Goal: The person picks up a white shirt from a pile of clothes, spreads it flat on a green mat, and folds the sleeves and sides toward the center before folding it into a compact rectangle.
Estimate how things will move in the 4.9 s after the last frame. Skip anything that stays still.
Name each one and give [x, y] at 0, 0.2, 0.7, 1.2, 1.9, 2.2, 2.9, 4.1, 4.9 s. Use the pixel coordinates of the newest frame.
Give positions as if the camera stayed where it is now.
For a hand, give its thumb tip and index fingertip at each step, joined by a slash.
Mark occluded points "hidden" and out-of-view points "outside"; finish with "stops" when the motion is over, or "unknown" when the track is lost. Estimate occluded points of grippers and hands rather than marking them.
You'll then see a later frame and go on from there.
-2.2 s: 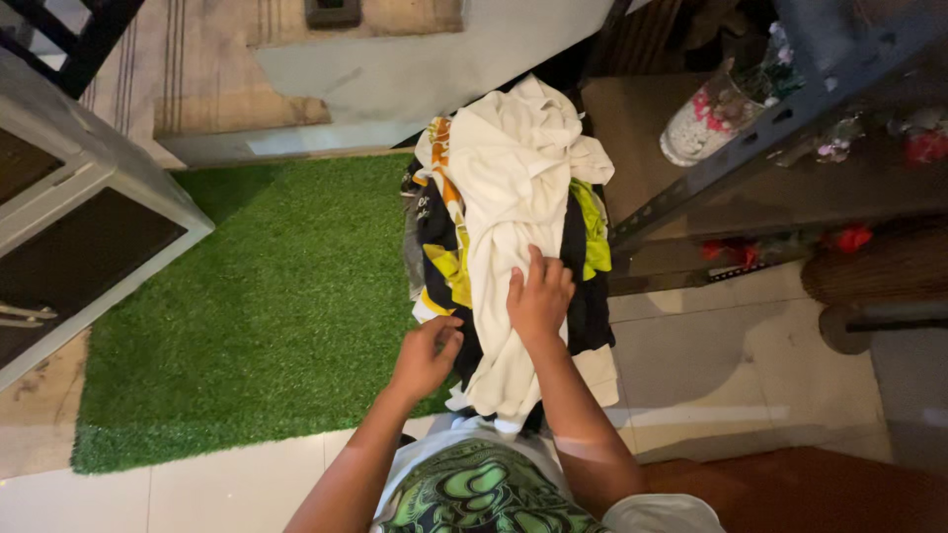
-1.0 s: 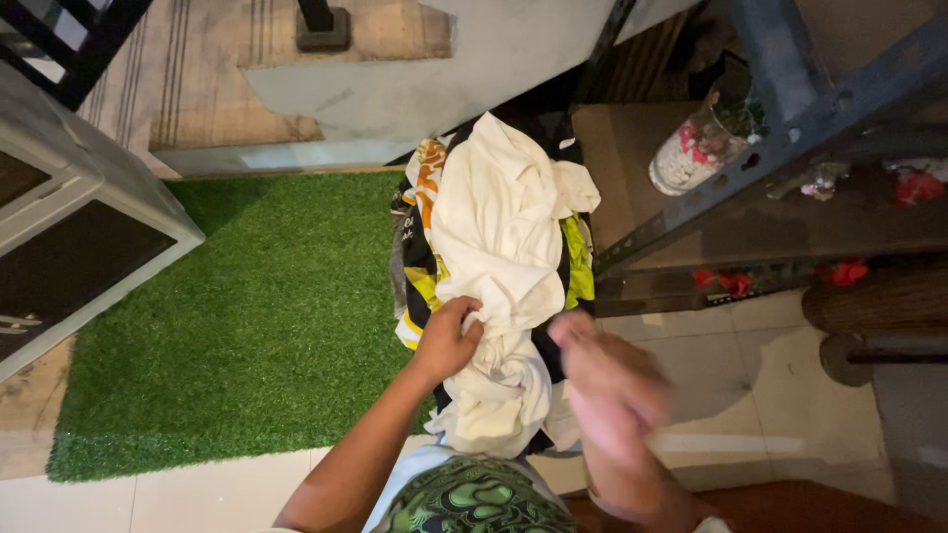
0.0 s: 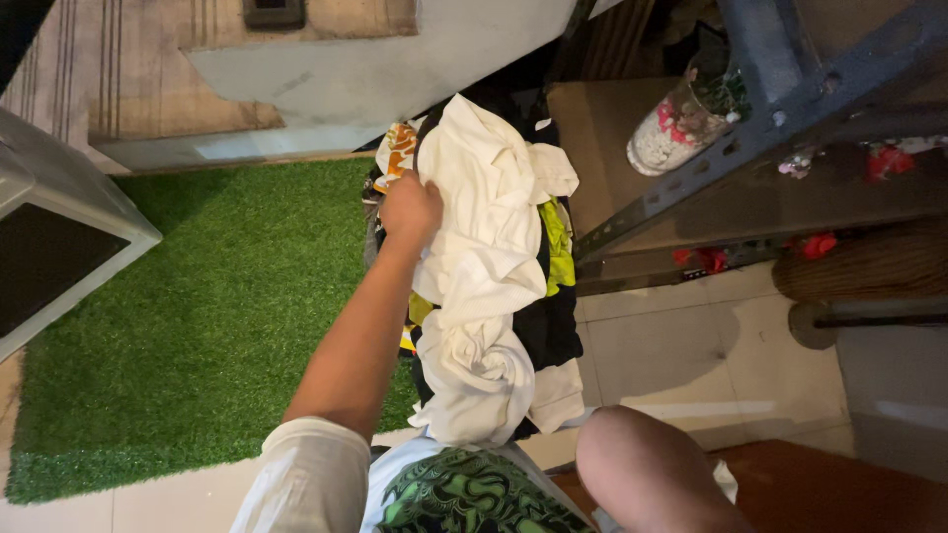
white shirt: [477, 266] [481, 266] [470, 271] [390, 295] [231, 337] [263, 342] [311, 352] [283, 355] [286, 362]
left hand: [433, 183]/[417, 186] [431, 185]/[419, 184] [397, 236]/[408, 231] [282, 261]/[289, 251] [74, 297]/[67, 280] [160, 302]/[147, 283] [312, 292]/[305, 290] [199, 310]/[187, 293] [207, 337]/[216, 323]
right hand: [630, 290]/[628, 302] [659, 279]/[653, 291] [510, 186]/[528, 172] [436, 236]/[450, 229] [336, 280]/[347, 279] [325, 296]/[339, 296] [326, 342]/[345, 347] [384, 297]/[374, 280] [360, 295]/[363, 289]

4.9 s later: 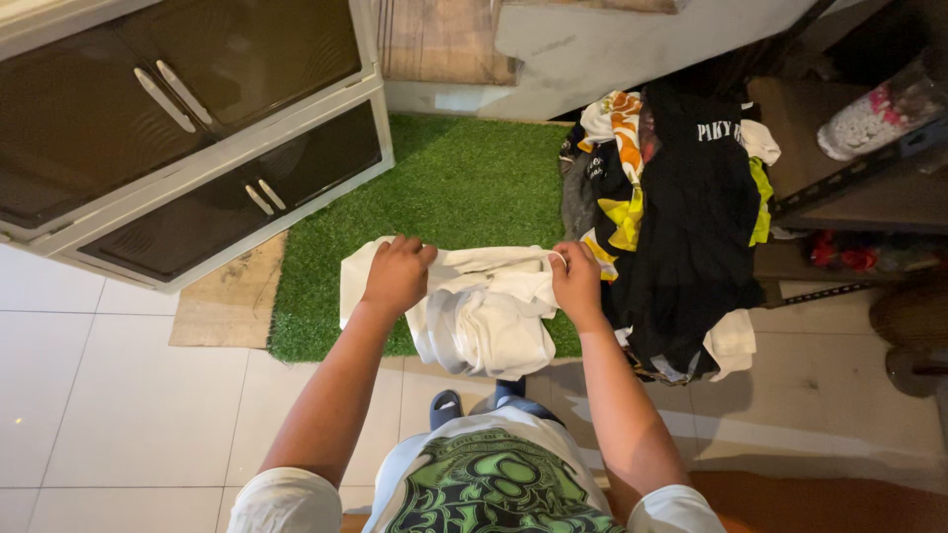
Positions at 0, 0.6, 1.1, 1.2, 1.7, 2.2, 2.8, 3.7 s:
white shirt: [477, 303] [491, 292] [496, 291] [494, 295] [486, 302] [487, 306] [454, 292] [485, 301]
left hand: [417, 269]/[427, 259] [460, 237]/[454, 228] [483, 242]/[474, 235] [483, 243]/[471, 237] [471, 260]/[465, 246] [477, 283]/[470, 271] [498, 289]/[509, 275] [505, 338]/[496, 335]
right hand: [552, 256]/[556, 252] [575, 216]/[576, 215] [575, 219]/[579, 215] [565, 226]/[568, 225] [549, 246]/[557, 240] [550, 252]/[555, 245] [498, 322]/[511, 302] [553, 333]/[574, 337]

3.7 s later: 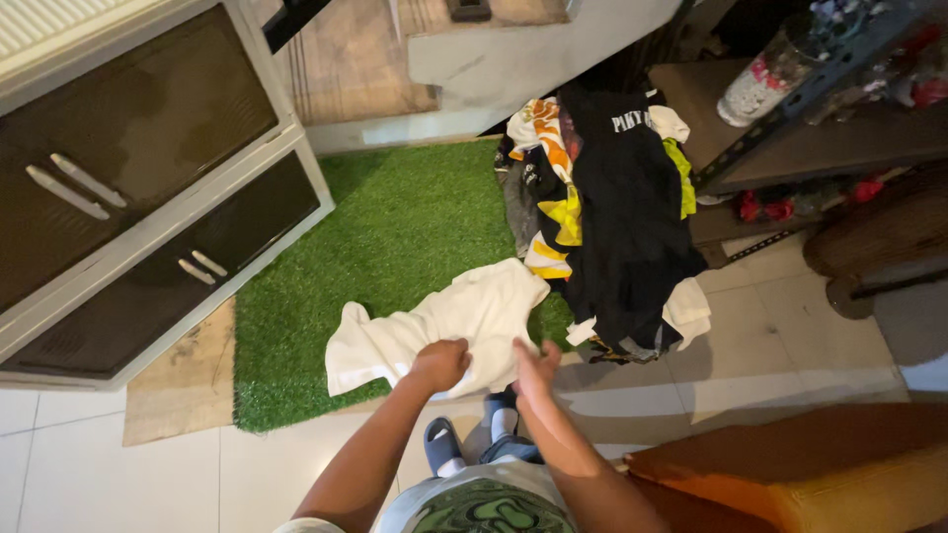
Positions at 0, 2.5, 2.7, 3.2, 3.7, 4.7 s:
white shirt: [444, 326] [496, 417] [508, 438] [534, 425] [515, 417] [468, 390]
left hand: [471, 357]/[463, 356] outside [486, 389]/[487, 364] [485, 413]/[467, 404] [433, 438]/[418, 444] [365, 413]/[360, 419]
right hand: [518, 341]/[539, 340] [533, 413]/[512, 374] [544, 431]/[524, 392] [601, 422]/[578, 374] [606, 357]/[596, 326] [571, 320]/[576, 315]

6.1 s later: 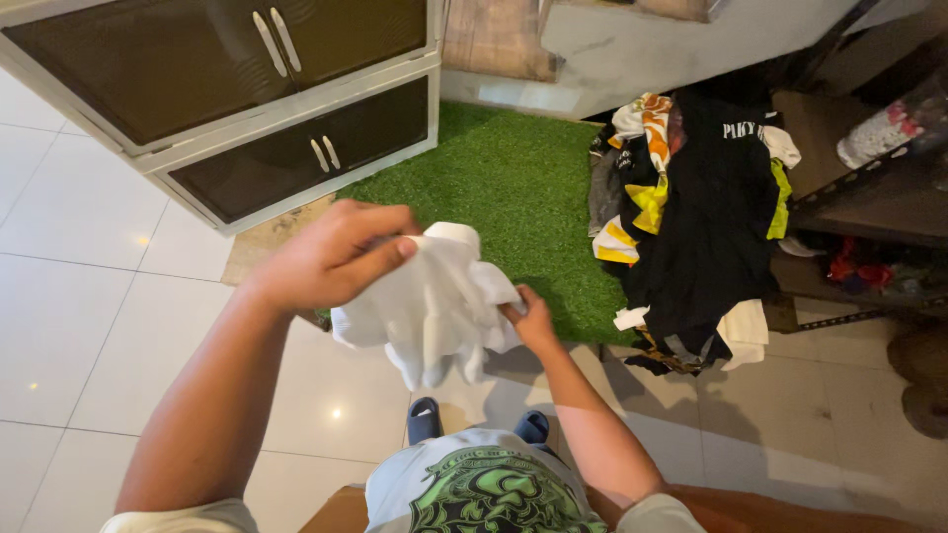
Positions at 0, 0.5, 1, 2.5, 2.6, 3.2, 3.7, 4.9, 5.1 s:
white shirt: [432, 303] [455, 303] [487, 271] [487, 317] [489, 313] [518, 257] [532, 201] [506, 243] [505, 219]
left hand: [413, 248]/[400, 254] [348, 239]/[339, 238] [375, 217]/[371, 207] [368, 272]/[365, 267] [368, 269]/[360, 264] [398, 196]/[385, 189] [438, 99]/[434, 98] [456, 139]/[453, 133] [481, 176]/[483, 163]
right hand: [499, 305]/[508, 289] [608, 303]/[609, 297] [666, 255]/[664, 257] [637, 314]/[649, 310] [638, 310]/[650, 308] [718, 261]/[733, 254] [672, 151]/[687, 153] [579, 169]/[593, 165] [568, 178]/[576, 162]

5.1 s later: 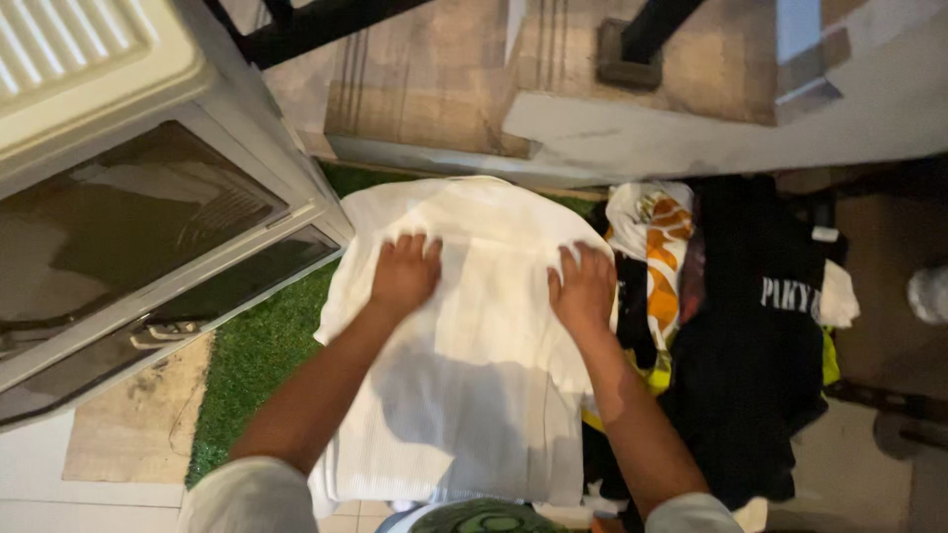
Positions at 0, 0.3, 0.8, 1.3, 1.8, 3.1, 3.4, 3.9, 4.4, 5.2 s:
white shirt: [467, 341] [454, 325] [461, 321] [474, 329] [452, 352] [455, 338] [425, 335] [442, 353] [432, 336] [428, 353]
pile of dark and colorful clothes: [718, 338] [718, 338] [712, 334] [714, 320] [699, 331] [711, 318] stops
left hand: [432, 265]/[434, 241] [457, 422]/[456, 401] [451, 442]/[458, 413] [466, 442]/[470, 413] [606, 381]/[592, 353] [579, 446]/[571, 436] [560, 462]/[557, 444] [322, 457]/[297, 451] [279, 460]/[281, 455] [278, 469]/[283, 475]
right hand: [551, 271]/[563, 248] [609, 357]/[623, 339] [619, 400]/[635, 369] [600, 370]/[627, 327] [637, 368]/[647, 336] [578, 418]/[577, 386] [552, 405]/[551, 374] [543, 436]/[542, 407] [560, 443]/[584, 441] [569, 471]/[581, 460]

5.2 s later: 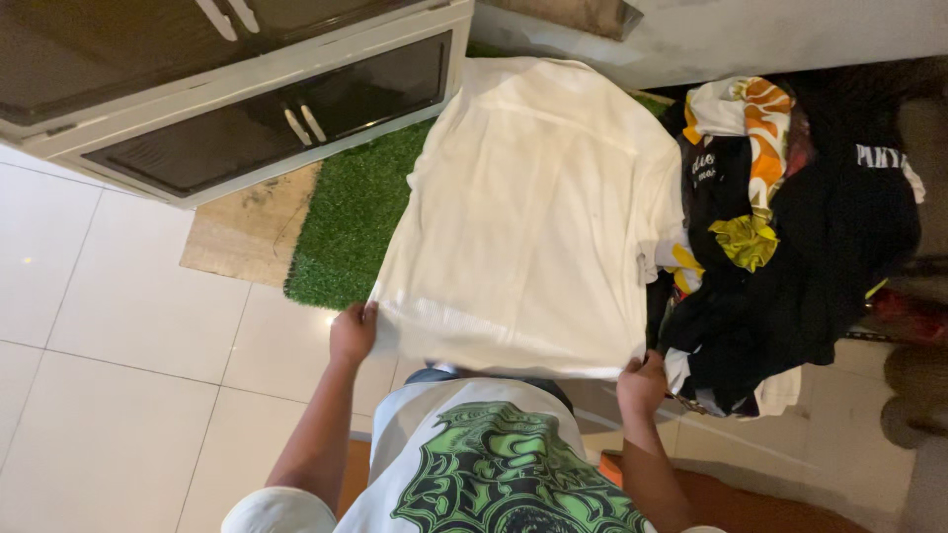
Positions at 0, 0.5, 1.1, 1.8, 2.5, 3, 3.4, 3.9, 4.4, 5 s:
white shirt: [530, 222] [537, 214] [536, 202] [549, 197] [552, 210] [543, 201] [548, 198] [549, 204] [548, 205] [533, 203]
left hand: [375, 302]/[373, 315] [394, 235]/[387, 227] [433, 159]/[421, 166] [480, 202]/[471, 191] [471, 165]/[457, 174] [533, 179]/[530, 147] [502, 139]/[492, 121] [456, 93]/[453, 85] [490, 148]/[485, 131] [407, 286]/[384, 268]
right hand: [636, 352]/[648, 346] [541, 315]/[544, 303] [508, 273]/[506, 266] [491, 149]/[494, 148] [502, 166]/[513, 164] [547, 165]/[549, 157] [509, 143]/[502, 135] [502, 103]/[485, 115] [525, 127]/[493, 143] [513, 171]/[531, 178]

